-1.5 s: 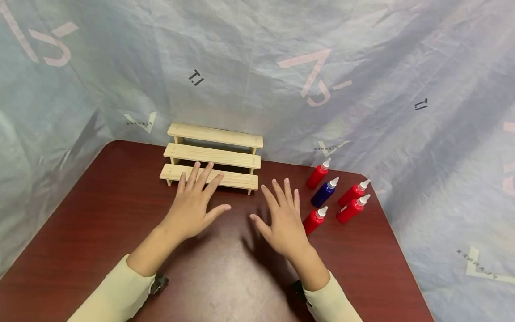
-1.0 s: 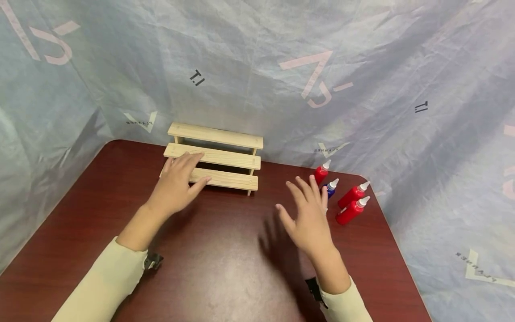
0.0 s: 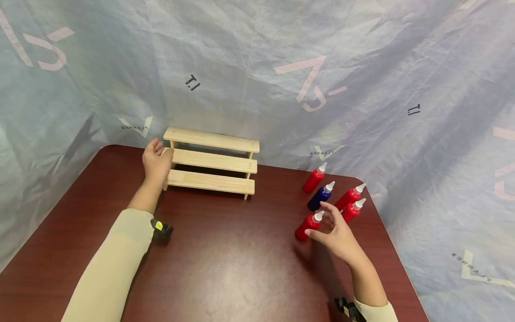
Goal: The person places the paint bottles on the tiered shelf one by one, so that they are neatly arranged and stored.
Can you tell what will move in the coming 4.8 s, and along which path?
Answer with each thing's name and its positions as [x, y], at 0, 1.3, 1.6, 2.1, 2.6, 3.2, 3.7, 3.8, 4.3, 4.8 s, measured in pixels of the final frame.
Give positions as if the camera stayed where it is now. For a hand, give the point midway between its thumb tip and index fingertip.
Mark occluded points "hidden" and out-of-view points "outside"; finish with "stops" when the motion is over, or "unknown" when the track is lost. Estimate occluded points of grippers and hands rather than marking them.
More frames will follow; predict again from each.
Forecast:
red paint bottle: [309, 226] [280, 208] [273, 199] [270, 191] [267, 189] [263, 187] [259, 184] [259, 184] [254, 181] [249, 178]
right hand: [317, 216] [281, 211] [277, 196] [273, 189] [270, 186] [268, 182] [265, 179] [265, 179] [260, 177] [256, 174]

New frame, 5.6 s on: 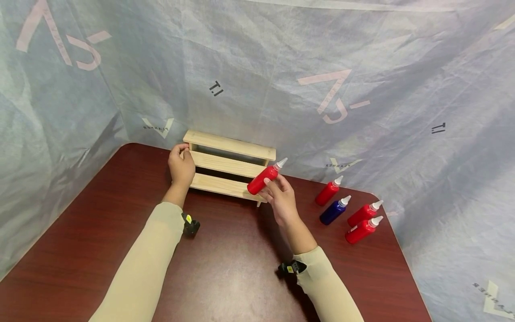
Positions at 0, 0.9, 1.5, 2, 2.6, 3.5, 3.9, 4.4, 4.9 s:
red paint bottle: [265, 179] [268, 173] [267, 169] [263, 166] [262, 162] [259, 159] stops
right hand: [269, 176] [272, 170] [271, 166] [268, 162] [267, 158] [263, 154] [263, 155] [265, 156] [269, 157]

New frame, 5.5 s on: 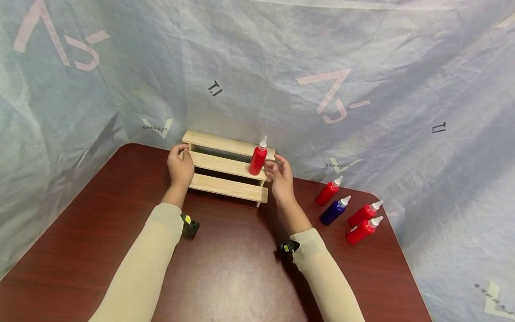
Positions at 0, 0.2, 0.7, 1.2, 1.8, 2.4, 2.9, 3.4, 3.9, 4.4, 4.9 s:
right hand: [277, 160] [277, 163] [277, 168] [281, 172] [293, 173] [313, 170] [331, 170] [341, 175] [349, 183] [339, 200] [336, 209]

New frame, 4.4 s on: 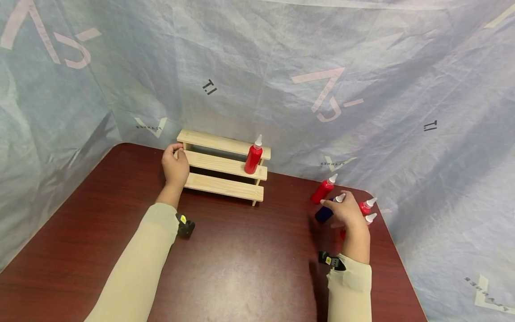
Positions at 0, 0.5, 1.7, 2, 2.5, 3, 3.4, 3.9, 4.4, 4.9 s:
blue paint bottle: [327, 210] [329, 209] [327, 208] [327, 209] [321, 208] [316, 205] [312, 203] [308, 204] [302, 202] [293, 200]
right hand: [334, 198] [331, 207] [331, 207] [331, 208] [326, 205] [320, 199] [316, 197] [312, 197] [308, 195] [301, 192]

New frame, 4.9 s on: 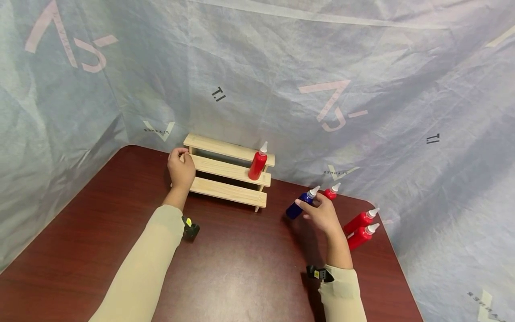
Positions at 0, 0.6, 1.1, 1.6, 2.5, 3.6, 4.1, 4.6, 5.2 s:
blue paint bottle: [301, 205] [295, 203] [292, 203] [287, 202] [279, 202] [267, 202] [261, 201] [256, 200] [249, 199]
right hand: [304, 199] [298, 196] [293, 195] [289, 195] [281, 194] [269, 194] [263, 193] [259, 193] [251, 193]

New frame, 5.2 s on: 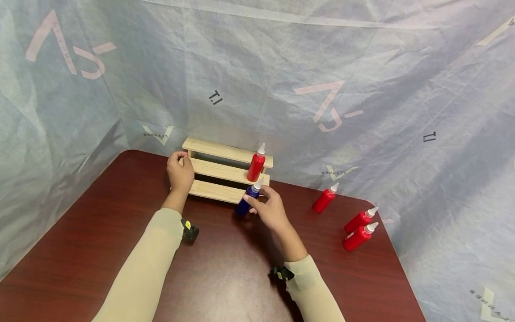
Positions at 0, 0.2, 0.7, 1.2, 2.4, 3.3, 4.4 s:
blue paint bottle: [248, 200] [246, 199] [242, 193] [241, 186] [239, 177] [238, 169] [235, 161]
right hand: [249, 194] [248, 192] [244, 187] [243, 183] [238, 173] [238, 163] [235, 153]

